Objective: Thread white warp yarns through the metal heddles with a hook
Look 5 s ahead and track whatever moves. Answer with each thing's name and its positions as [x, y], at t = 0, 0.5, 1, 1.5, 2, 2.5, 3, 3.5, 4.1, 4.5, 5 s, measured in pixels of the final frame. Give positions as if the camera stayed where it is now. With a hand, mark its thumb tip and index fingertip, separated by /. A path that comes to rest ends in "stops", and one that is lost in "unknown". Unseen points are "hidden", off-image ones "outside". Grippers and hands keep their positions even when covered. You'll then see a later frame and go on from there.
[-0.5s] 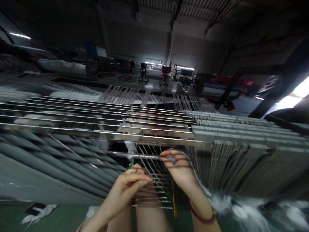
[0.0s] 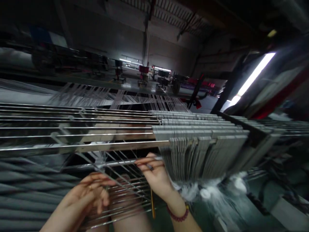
bundle of white warp yarns: [169, 177] [174, 182] [168, 171] [165, 169] [164, 170] [165, 171] [165, 169] [165, 168] [166, 170] [167, 171] [164, 176]
bunch of metal heddles: [127, 169] [127, 169] [125, 172] [125, 172] [122, 172] [123, 172] [123, 172] [122, 171] [122, 172] [122, 172] [120, 170]
left hand: [107, 186]/[107, 178] [111, 189]/[115, 175] [107, 192]/[110, 182] [97, 196]/[107, 185] [108, 212]/[123, 207] [111, 218]/[130, 207] [103, 220]/[121, 210] [96, 226]/[114, 208] [98, 210]/[112, 189] [106, 199]/[116, 204] [117, 202]/[130, 194]
right hand: [142, 163]/[135, 164] [142, 163]/[135, 164] [137, 164]/[132, 164] [136, 165]/[130, 163] [129, 165]/[125, 166] [130, 165]/[126, 166] [131, 166]/[128, 166] [130, 166]/[126, 167] [134, 168]/[127, 167] [130, 170]/[127, 171] [129, 170]/[124, 171]

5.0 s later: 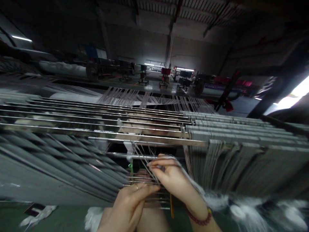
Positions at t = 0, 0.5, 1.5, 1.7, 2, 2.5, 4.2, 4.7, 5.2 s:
bundle of white warp yarns: [189, 179] [189, 180] [177, 191] [170, 186] [185, 178] [184, 176] [184, 172] [185, 172] [189, 180]
bunch of metal heddles: [146, 164] [142, 165] [150, 169] [150, 169] [146, 166] [146, 165] [145, 165] [143, 163] [147, 171]
left hand: [145, 191]/[156, 187] [149, 201]/[155, 202] [135, 185]/[135, 172] [150, 192]/[142, 174] [152, 201]/[159, 195] [150, 175]/[156, 167] [142, 166]/[146, 166] [142, 172]/[146, 171] [146, 185]/[152, 185]
right hand: [155, 165]/[151, 165] [152, 170]/[148, 170] [175, 168]/[172, 165] [169, 166]/[165, 165] [161, 164]/[155, 161] [158, 161]/[153, 155] [152, 157]/[149, 158] [152, 160]/[149, 161] [155, 177]/[152, 180]

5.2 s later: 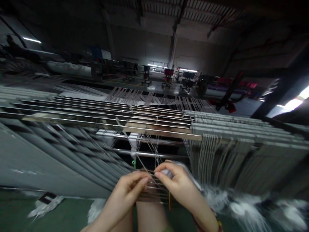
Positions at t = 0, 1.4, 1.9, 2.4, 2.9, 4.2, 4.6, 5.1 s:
yellow wooden stick: [170, 202] [172, 190] [174, 195] [179, 206] stops
bundle of white warp yarns: [189, 175] hidden hidden hidden [208, 181] [194, 176] [204, 181] [187, 177]
bunch of metal heddles: [151, 164] [168, 157] hidden hidden hidden hidden hidden hidden
bunch of metal heddles: hidden hidden hidden [156, 163] [152, 161] [154, 162] [156, 162] [151, 157]
left hand: [149, 179]/[154, 179] [176, 202]/[175, 218] unknown

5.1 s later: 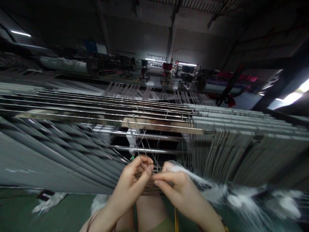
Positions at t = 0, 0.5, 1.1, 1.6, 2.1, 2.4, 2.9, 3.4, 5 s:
yellow wooden stick: [176, 220] [176, 220] [176, 220] [176, 220] [176, 220] [176, 220] [176, 220] [176, 220] [155, 197]
bundle of white warp yarns: [186, 173] [180, 171] [175, 170] [173, 171] [183, 172] [180, 172] [175, 175] [195, 179] hidden
bunch of metal heddles: [149, 153] [154, 155] [142, 152] [130, 155] [139, 162] [134, 159] [137, 154] [151, 161] [164, 157]
left hand: [150, 165]/[152, 164] [152, 163]/[155, 165] [139, 162]/[143, 161] [132, 162]/[135, 161] [137, 172]/[142, 173] [131, 163]/[134, 165] [137, 167]/[142, 169] [145, 172]/[151, 178] [149, 210]/outside
right hand: [158, 182]/[150, 185] [155, 181]/[148, 189] [142, 180]/[131, 180] [132, 176]/[124, 179] [152, 180]/[146, 181] [145, 182]/[137, 185] [140, 184]/[131, 192] [159, 175]/[157, 179] unknown

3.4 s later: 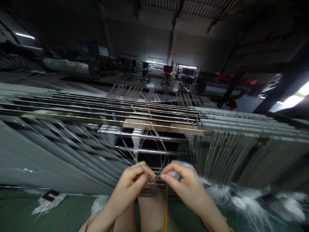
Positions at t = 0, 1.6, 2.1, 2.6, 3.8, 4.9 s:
yellow wooden stick: [166, 208] [158, 198] [165, 201] [177, 205] stops
bundle of white warp yarns: [200, 179] hidden [188, 204] [219, 187] [207, 179] [202, 179]
bunch of metal heddles: [157, 161] [168, 157] hidden hidden hidden hidden
bunch of metal heddles: hidden hidden hidden [147, 156] [149, 159] [152, 161]
left hand: [150, 172]/[156, 178] [153, 210]/outside unknown

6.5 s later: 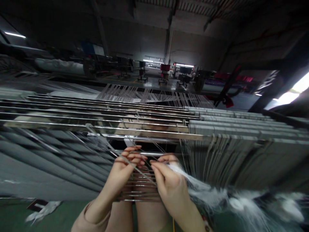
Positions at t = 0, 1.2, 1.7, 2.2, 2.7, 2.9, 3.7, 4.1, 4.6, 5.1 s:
yellow wooden stick: [174, 224] hidden hidden hidden [172, 197] stops
bundle of white warp yarns: [187, 177] hidden hidden [184, 184] [192, 184] [193, 182] [192, 174] [191, 169] [192, 171] [190, 171]
bunch of metal heddles: hidden hidden hidden hidden hidden [144, 157] [147, 162] [144, 160] [146, 166] [142, 160]

